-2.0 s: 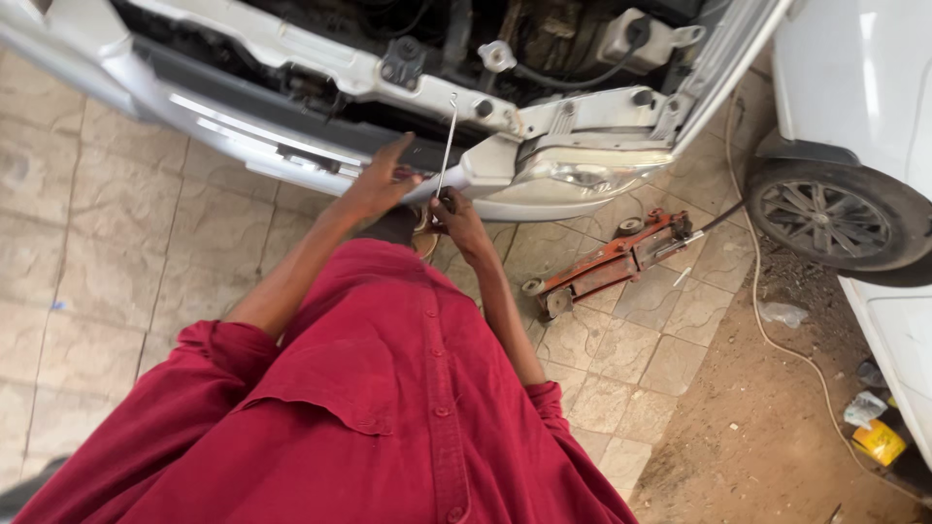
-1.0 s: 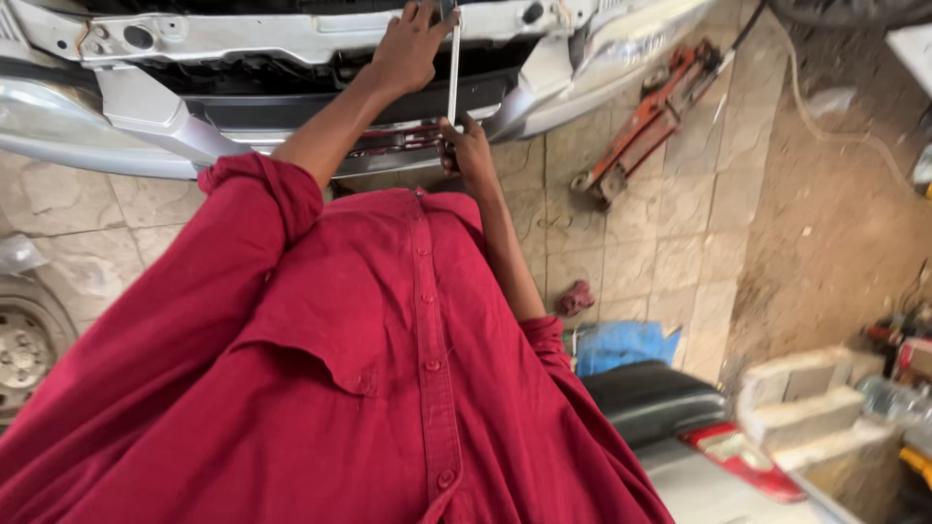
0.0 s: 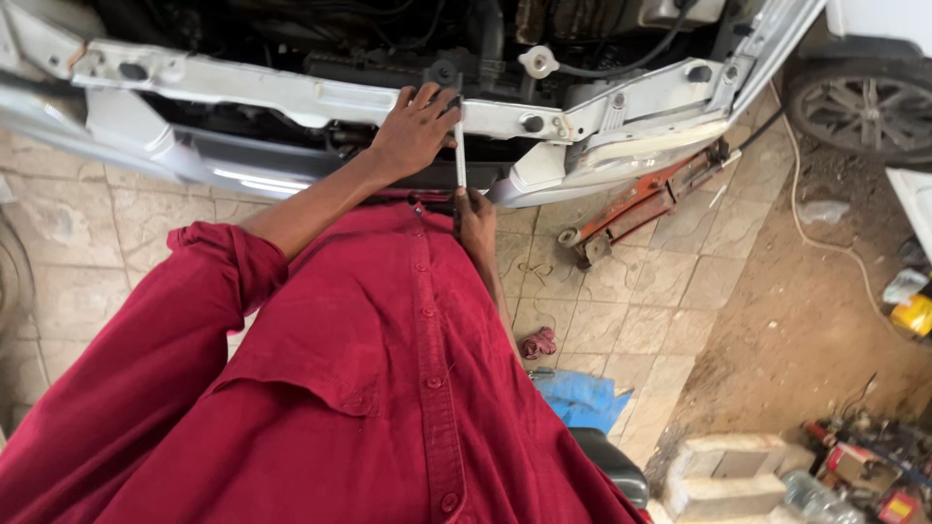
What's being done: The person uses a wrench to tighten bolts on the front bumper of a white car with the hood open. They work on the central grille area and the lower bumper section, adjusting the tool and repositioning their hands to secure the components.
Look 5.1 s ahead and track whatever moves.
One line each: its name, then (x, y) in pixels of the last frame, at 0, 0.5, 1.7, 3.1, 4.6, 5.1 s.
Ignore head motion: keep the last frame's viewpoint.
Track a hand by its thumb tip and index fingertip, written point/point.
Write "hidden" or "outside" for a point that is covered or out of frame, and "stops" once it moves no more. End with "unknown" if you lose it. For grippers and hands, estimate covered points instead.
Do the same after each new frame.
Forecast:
long silver wrench: (460, 157) (461, 161) (423, 42) hidden hidden hidden
left hand: (454, 143)/(460, 110) (458, 148)/(461, 122) (346, 60)/(340, 35) (344, 67)/(337, 43) (339, 60)/(332, 56) (339, 61)/(331, 59)
right hand: (461, 187)/(455, 200) (463, 196)/(453, 200) (454, 58)/(457, 58) (394, 29)/(394, 13) (409, 22)/(423, 19) (399, 20)/(408, 8)

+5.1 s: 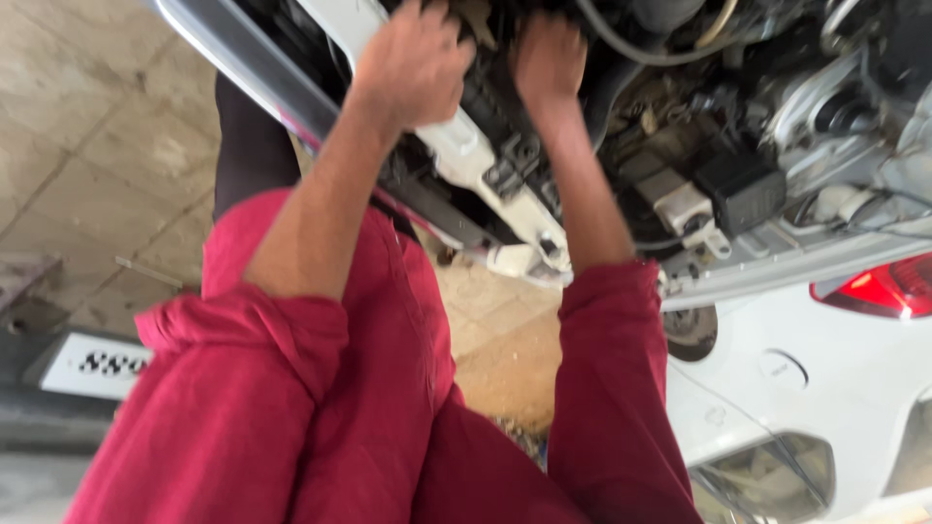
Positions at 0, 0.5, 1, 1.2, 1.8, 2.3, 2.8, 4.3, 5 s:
long silver wrench: hidden hidden (511, 38) hidden hidden hidden hidden (451, 296) (516, 318)
left hand: (456, 75)/(449, 61) (456, 84)/(452, 67) (454, 88)/(449, 71) (456, 91)/(449, 72) (463, 88)/(453, 77) (459, 84)/(453, 73) (463, 86)/(458, 67) (474, 103)/(493, 77) (531, 180)/(534, 165)

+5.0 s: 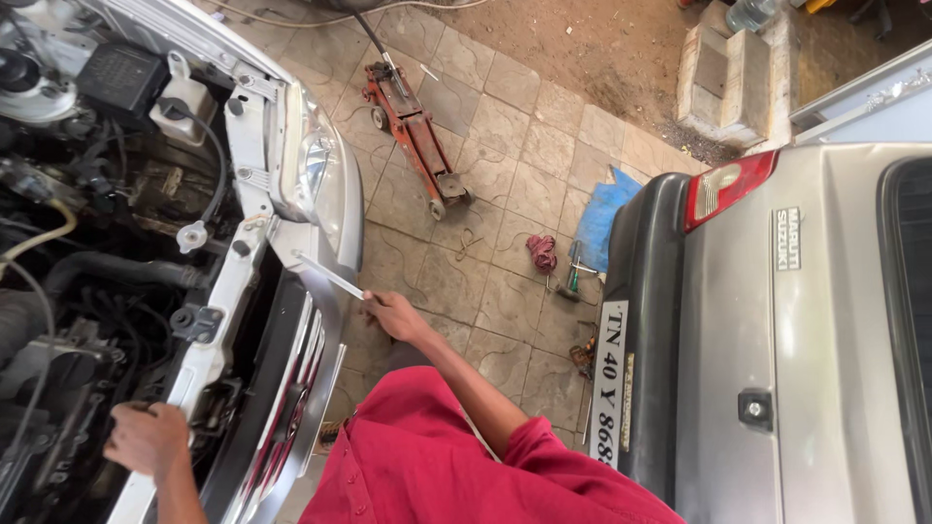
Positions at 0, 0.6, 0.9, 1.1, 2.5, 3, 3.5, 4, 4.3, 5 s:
long silver wrench: (333, 278) (315, 291) (309, 297) (298, 296) (278, 162) (221, 149) (193, 185) (201, 177) (209, 163) (205, 188)
left hand: (152, 401)/(140, 407) (176, 474)/(135, 472) (218, 409)/(183, 410) (219, 390)/(190, 392) (226, 416)/(195, 406) (195, 298)/(177, 316) (204, 290)/(186, 303) (206, 285)/(191, 296) (206, 281)/(185, 289) (220, 327)/(186, 350)
right hand: (364, 295)/(363, 310) (355, 296)/(357, 320) (341, 296)/(345, 321) (340, 296)/(343, 321) (320, 153)/(335, 177) (266, 156)/(273, 158) (234, 175)/(237, 170) (235, 167)/(238, 162) (239, 162)/(246, 159) (233, 176)/(241, 170)

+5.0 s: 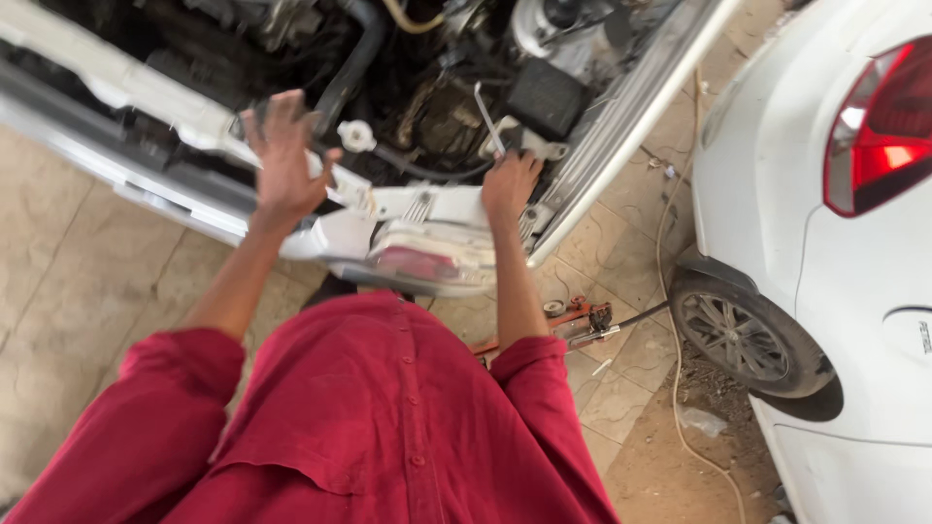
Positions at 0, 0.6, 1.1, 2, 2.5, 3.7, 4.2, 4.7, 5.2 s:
long silver wrench: (491, 125) (439, 141) (299, 144) (81, 15) outside (47, 90) (53, 75) (91, 41) (97, 21)
left hand: (335, 154)/(310, 115) (173, 375)/(125, 373) outside outside outside outside outside outside outside
right hand: (501, 155)/(508, 159) (445, 192)/(446, 194) (306, 197)/(299, 199) (100, 66)/(109, 80) (22, 31)/(50, 53) (47, 131)/(41, 148) (63, 112)/(60, 140) (97, 80)/(95, 105) (108, 62)/(101, 89)

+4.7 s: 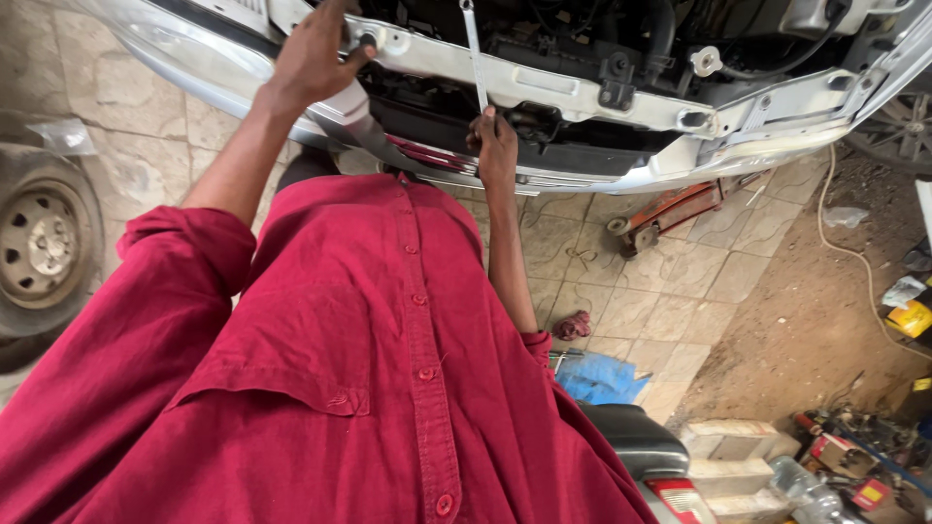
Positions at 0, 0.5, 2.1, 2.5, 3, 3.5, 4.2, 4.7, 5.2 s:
long silver wrench: (476, 63) (476, 36) (316, 74) (314, 52) (318, 47) (302, 42) (277, 29) (314, 63) (326, 71)
left hand: (371, 50)/(352, 7) (366, 40)/(348, 8) (257, 7)/(262, 22) unknown
right hand: (492, 107)/(477, 129) (496, 83)/(476, 110) (344, 104)/(334, 121) (350, 86)/(344, 110) (358, 70)/(350, 91) (345, 81)/(348, 112) (354, 100)/(356, 122) (370, 129)/(379, 123) (368, 135)/(380, 128)

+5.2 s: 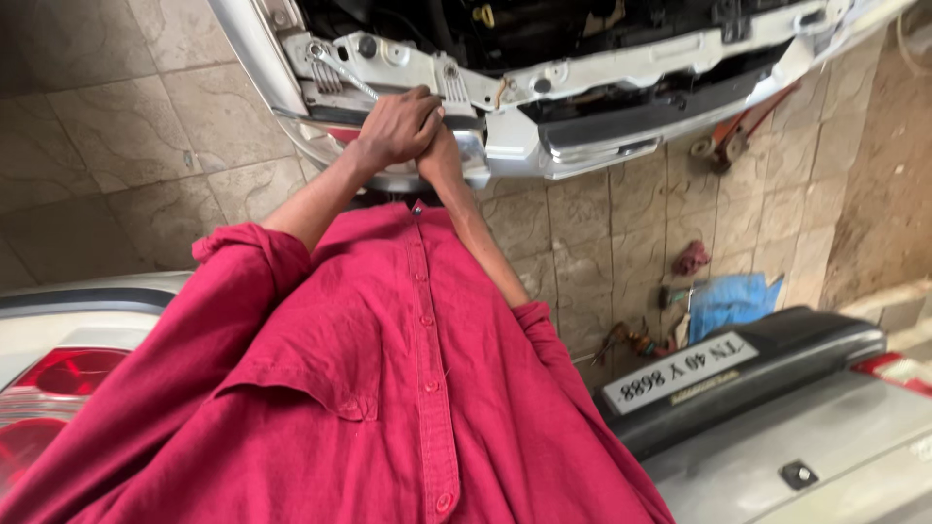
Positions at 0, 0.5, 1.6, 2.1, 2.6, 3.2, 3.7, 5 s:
long silver wrench: (358, 83) (375, 87) (354, 132) (371, 124) (394, 113) (395, 111) (393, 107) hidden
left hand: (440, 110)/(434, 109) (449, 122)/(443, 114) (414, 187)/(387, 186) (426, 180)/(405, 184) (461, 145)/(435, 157) (458, 151)/(429, 162) (442, 168)/(419, 169) (481, 112)/(468, 127)
right hand: (413, 134)/(422, 125) (432, 134)/(439, 124) (402, 187)/(403, 188) (415, 188)/(414, 193) (456, 157)/(455, 169) (453, 157)/(449, 165) (441, 169)/(440, 164) (483, 125)/(480, 132)

